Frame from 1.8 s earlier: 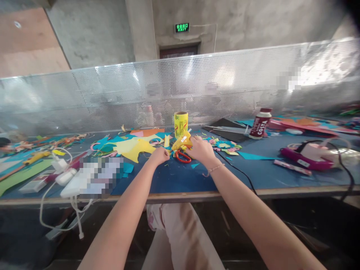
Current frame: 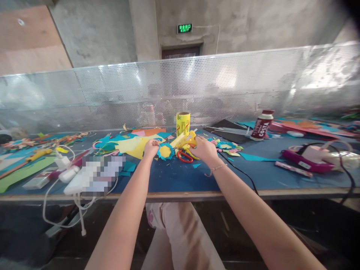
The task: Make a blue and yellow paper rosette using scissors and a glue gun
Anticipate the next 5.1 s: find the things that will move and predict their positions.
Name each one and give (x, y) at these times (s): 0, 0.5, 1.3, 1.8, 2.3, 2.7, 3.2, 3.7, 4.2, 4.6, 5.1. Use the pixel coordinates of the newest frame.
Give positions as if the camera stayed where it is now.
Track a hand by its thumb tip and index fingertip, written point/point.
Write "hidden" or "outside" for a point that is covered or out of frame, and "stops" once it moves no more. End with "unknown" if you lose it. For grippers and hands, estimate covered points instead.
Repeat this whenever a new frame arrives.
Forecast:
yellow glue gun: (186, 140) (186, 141) (186, 142) (186, 142) (185, 143) (182, 147) (181, 147) (181, 145) stops
left hand: (157, 148)/(159, 144) (158, 149)/(161, 143) (156, 153)/(158, 153) (156, 152)/(157, 154) (151, 151)/(152, 150) (168, 157)/(167, 157) (167, 154)/(167, 156) stops
right hand: (190, 146)/(194, 143) (191, 146)/(195, 144) (190, 148)/(194, 145) (189, 148)/(193, 144) (189, 149)/(193, 145) (187, 151)/(189, 147) (186, 152)/(189, 147) (185, 149)/(189, 144) (184, 150)/(188, 145) (184, 151)/(187, 145) (187, 149)/(187, 145)

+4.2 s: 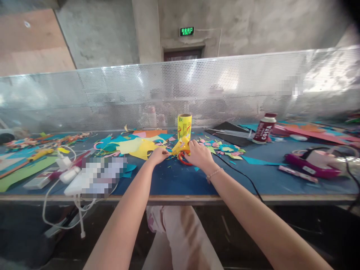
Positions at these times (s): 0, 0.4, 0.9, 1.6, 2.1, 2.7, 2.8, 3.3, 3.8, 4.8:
right hand: (185, 152)/(189, 147) (185, 153)/(188, 148) (189, 152)/(188, 147) (189, 152)/(188, 146) (191, 151)/(192, 147) (193, 150)/(195, 145) (193, 150)/(196, 145) (193, 151)/(195, 147) (189, 153)/(190, 148) (188, 152)/(186, 146)

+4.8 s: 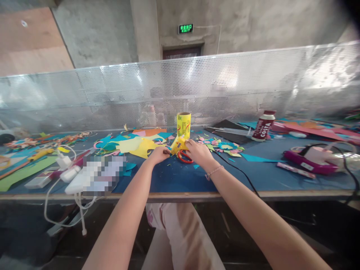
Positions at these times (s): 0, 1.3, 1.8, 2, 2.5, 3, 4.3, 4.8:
yellow glue gun: (180, 145) (187, 141) (186, 140) (186, 141) (185, 142) (186, 141) (184, 145) (182, 146)
left hand: (168, 156)/(171, 155) (167, 157)/(172, 159) (169, 155)/(169, 156) (171, 156)/(169, 156) (168, 155)/(168, 156) (161, 158)/(167, 155) (169, 154)/(169, 155) (167, 153)/(168, 155)
right hand: (187, 150)/(185, 144) (192, 146)/(192, 141) (191, 146)/(193, 143) (191, 147)/(193, 143) (191, 147)/(193, 143) (191, 146)/(194, 142) (189, 149)/(192, 145) (186, 150)/(189, 146)

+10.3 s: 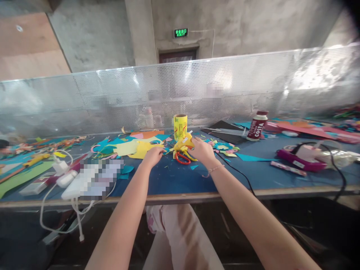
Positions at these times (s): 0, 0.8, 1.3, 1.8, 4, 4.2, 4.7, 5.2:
yellow glue gun: (183, 142) (185, 136) (184, 136) (184, 135) (187, 135) (186, 135) (186, 136) (184, 138)
left hand: (162, 153)/(166, 153) (162, 144)/(165, 142) (163, 142)/(167, 141) (163, 142)/(166, 139) (159, 160)/(165, 158) (160, 157)/(165, 158) (160, 149)/(165, 147) (161, 147)/(165, 145)
right hand: (188, 148)/(191, 144) (186, 143)/(192, 139) (189, 142)/(192, 141) (189, 142)/(190, 140) (191, 141)/(194, 140) (191, 141)/(194, 140) (189, 142)/(193, 141) (186, 144)/(191, 142)

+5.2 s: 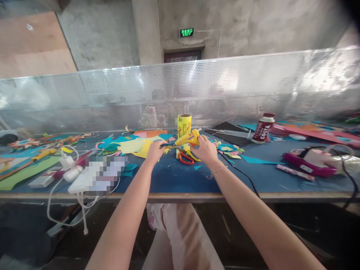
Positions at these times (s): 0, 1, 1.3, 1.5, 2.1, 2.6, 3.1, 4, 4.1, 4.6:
blue and yellow paper rosette: (167, 146) (169, 144) (169, 145) (169, 145) (169, 145) (168, 146) (167, 149) (171, 152) stops
left hand: (165, 146)/(168, 144) (168, 145)/(171, 141) (168, 144)/(170, 140) (169, 144)/(170, 140) (169, 145)/(170, 142) (166, 144)/(167, 141) (163, 142)/(163, 140) (168, 154)/(166, 149) (169, 154)/(167, 149) (168, 151)/(168, 149)

